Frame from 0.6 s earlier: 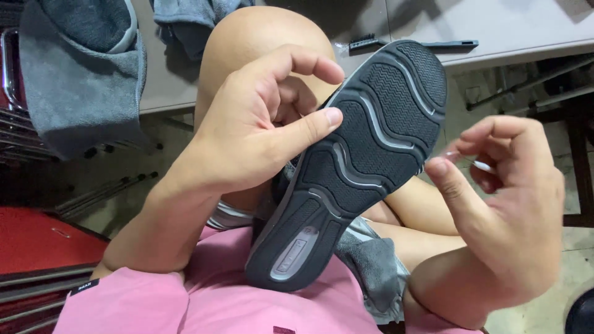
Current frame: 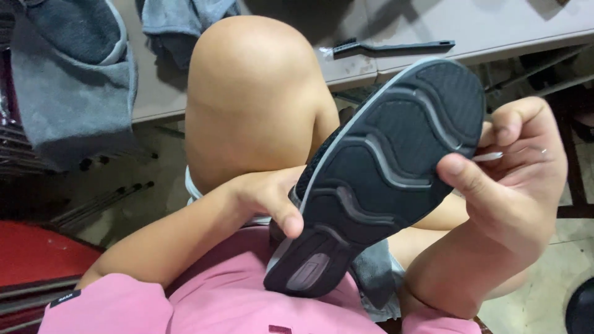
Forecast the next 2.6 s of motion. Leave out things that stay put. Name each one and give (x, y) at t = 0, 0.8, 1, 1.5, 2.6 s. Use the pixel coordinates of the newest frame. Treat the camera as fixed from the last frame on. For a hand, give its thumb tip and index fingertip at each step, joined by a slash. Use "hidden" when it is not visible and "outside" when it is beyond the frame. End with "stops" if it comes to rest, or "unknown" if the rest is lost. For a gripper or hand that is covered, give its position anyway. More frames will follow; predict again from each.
thin metal dental pick: (497, 155) (446, 191) (444, 193) (413, 199) (411, 200)
left hand: (294, 231)/(355, 205) (327, 169)/(360, 187) (326, 169)/(350, 195) (326, 174)/(345, 203) (327, 178)/(347, 200)
right hand: (447, 165)/(503, 143) (436, 193)/(427, 186) (419, 198)/(406, 193) (392, 208)/(365, 213) (385, 213)/(363, 216)

